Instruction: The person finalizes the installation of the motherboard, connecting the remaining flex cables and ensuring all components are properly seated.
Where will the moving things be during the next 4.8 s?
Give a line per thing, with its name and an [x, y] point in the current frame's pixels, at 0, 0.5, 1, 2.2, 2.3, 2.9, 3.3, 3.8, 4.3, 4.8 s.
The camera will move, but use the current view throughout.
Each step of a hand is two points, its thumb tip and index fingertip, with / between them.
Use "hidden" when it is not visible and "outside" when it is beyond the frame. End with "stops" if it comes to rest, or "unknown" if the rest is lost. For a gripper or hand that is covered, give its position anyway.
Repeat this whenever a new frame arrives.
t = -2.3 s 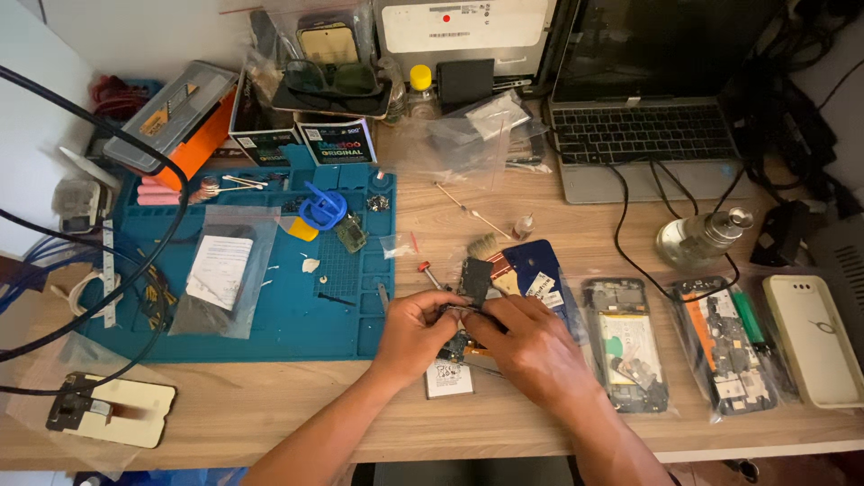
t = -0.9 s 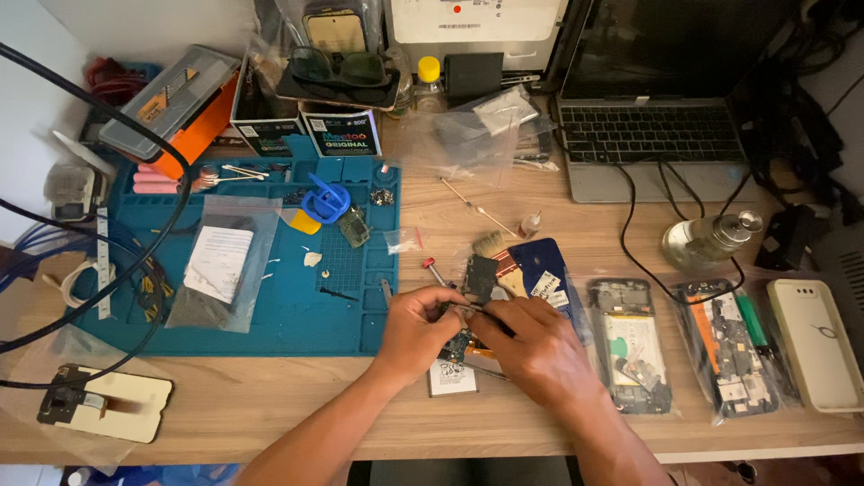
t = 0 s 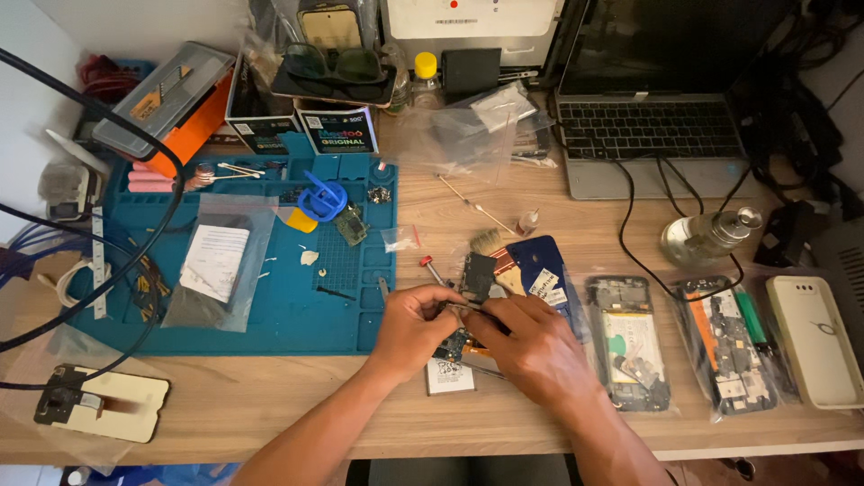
right hand: [478, 321]/[468, 316] [479, 322]/[467, 314] [485, 322]/[470, 313] [483, 324]/[472, 317] [464, 348]/[472, 318] [484, 322]/[473, 314] [481, 326]/[470, 312] [472, 331]/[470, 314] [476, 328]/[472, 317] [481, 321]/[473, 320]

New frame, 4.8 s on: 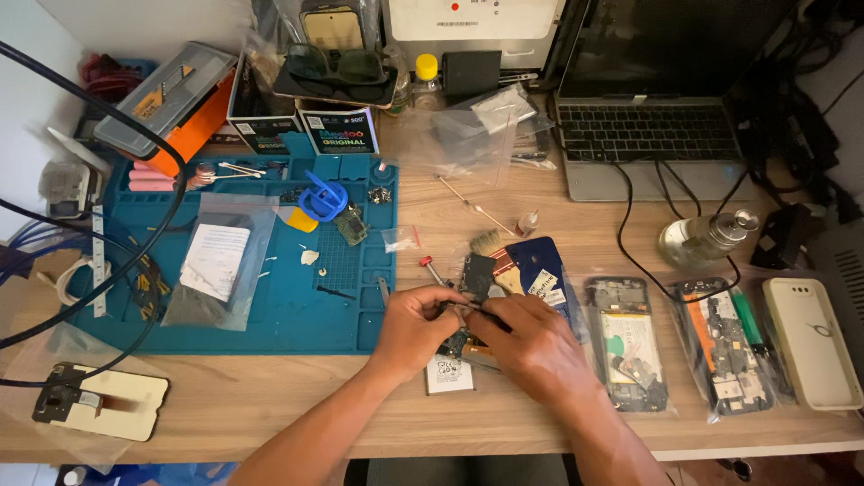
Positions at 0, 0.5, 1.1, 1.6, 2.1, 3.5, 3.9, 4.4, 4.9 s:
opened phone frame with motherboard and orange flex cable: [473, 337] [477, 340] [477, 344] [455, 342] [446, 351] [443, 360] [445, 346] [441, 346] [430, 334]
left hand: [460, 312]/[471, 303] [462, 312]/[474, 296] [462, 306]/[465, 290] [458, 301]/[449, 297] [460, 311]/[453, 302] [466, 317]/[452, 278] [480, 329]/[457, 276] [474, 324]/[452, 276] [464, 304]/[434, 262]
right hand: [481, 320]/[472, 319] [495, 314]/[473, 309] [487, 314]/[476, 309] [477, 314]/[481, 297] [487, 312]/[483, 312] [484, 319]/[486, 322] [485, 316]/[492, 320] [482, 316]/[485, 316] [483, 313]/[478, 301]

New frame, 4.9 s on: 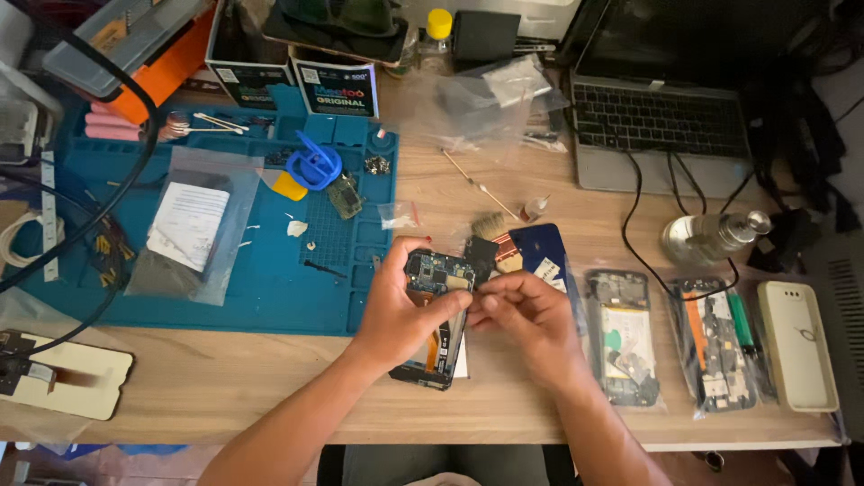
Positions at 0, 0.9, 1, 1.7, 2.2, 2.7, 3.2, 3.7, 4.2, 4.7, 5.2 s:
opened phone frame with motherboard and orange flex cable: [432, 321] [447, 323] [447, 323] [467, 325] [485, 329] [485, 328] [485, 327] [487, 326] [475, 329] stops
left hand: [474, 294]/[441, 245] [477, 312]/[454, 271] [472, 311]/[449, 271] [465, 293]/[447, 274] [473, 303]/[474, 301] [474, 302]/[470, 309] [473, 304]/[473, 306] [468, 299]/[475, 300] [455, 303]/[465, 308] [449, 305]/[460, 315] [455, 311]/[466, 308]
right hand: [488, 302]/[483, 289] [490, 306]/[491, 302] [489, 307]/[490, 306] [486, 312]/[475, 283] [498, 305]/[485, 298] [502, 303]/[482, 300] [506, 305]/[480, 298] [504, 306]/[482, 302] [487, 313]/[466, 308] stops

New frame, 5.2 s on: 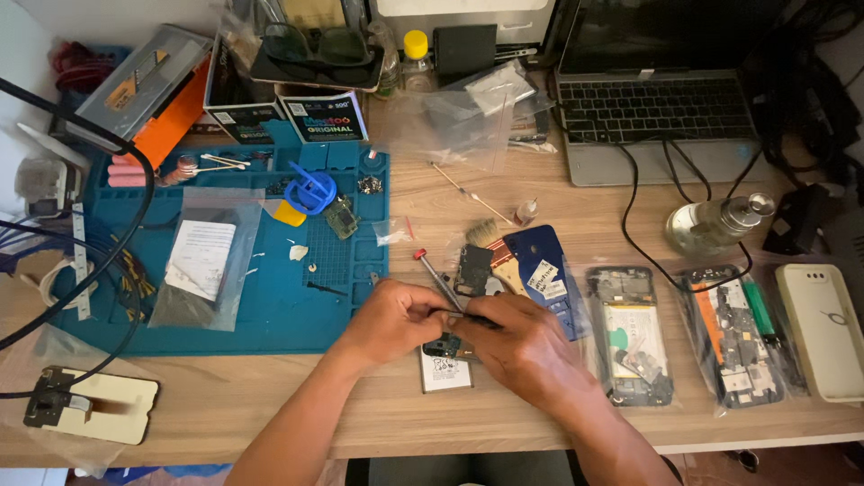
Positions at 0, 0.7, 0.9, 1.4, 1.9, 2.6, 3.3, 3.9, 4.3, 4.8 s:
left hand: [449, 321]/[460, 317] [447, 318]/[457, 317] [449, 315]/[457, 318] [449, 316]/[455, 322] [451, 317]/[459, 320] [459, 311]/[470, 298] stops
right hand: [470, 320]/[447, 320] [470, 317]/[455, 322] [473, 318]/[458, 324] [478, 320]/[458, 322] [483, 320]/[459, 321] [481, 315]/[461, 313] [490, 312]/[464, 310] [491, 309]/[468, 307] [475, 313]/[472, 313] [476, 310]/[467, 313]

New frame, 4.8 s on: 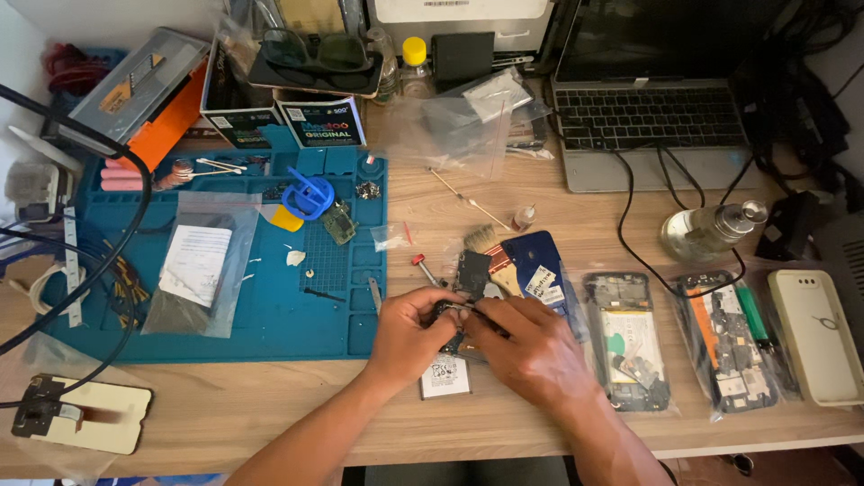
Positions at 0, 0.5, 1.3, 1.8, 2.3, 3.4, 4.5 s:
opened phone frame with motherboard and orange flex cable: [468, 336] [467, 337] [469, 337] [467, 337] [483, 336] [478, 343] [473, 363]
left hand: [458, 313]/[469, 303] [455, 315]/[466, 308] [461, 311]/[471, 301] [452, 314]/[463, 307] [448, 303]/[460, 285] [454, 309]/[464, 291] [454, 313]/[458, 315]
right hand: [476, 316]/[467, 319] [472, 319]/[464, 321] [469, 325]/[466, 318] [479, 323]/[466, 320] [494, 309]/[490, 294] [494, 292]/[498, 293] [473, 315]/[477, 310]

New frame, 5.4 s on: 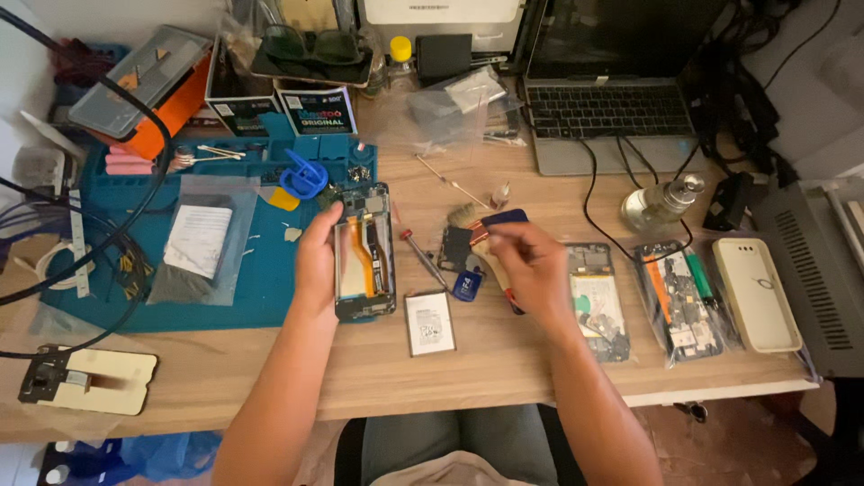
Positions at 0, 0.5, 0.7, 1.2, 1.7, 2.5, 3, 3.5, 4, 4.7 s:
opened phone frame with motherboard and orange flex cable: [365, 252] [364, 255] [363, 251] [372, 253] [397, 268] [423, 286] [421, 285] [415, 280] [412, 275] [440, 269]
white phone battery: [429, 324] [426, 327] [425, 330] [459, 303] [464, 267] [420, 289] [416, 293] [412, 287] [408, 286] [437, 281]
left hand: [359, 204]/[359, 220] [344, 202]/[353, 204] [338, 198]/[349, 201] [329, 202]/[386, 197] [381, 211]/[389, 205] [417, 231]/[427, 224] [406, 236]/[426, 234] [400, 231]/[423, 230] [393, 215]/[411, 212] [455, 267]/[444, 243]
right hand: [491, 238]/[489, 228] [433, 354]/[413, 288] [430, 359]/[408, 288] [471, 301]/[464, 259] [469, 260]/[482, 233] [431, 275]/[442, 254] [422, 275]/[430, 253] [444, 258]/[446, 224] [440, 281]/[447, 233] [460, 264]/[462, 229]

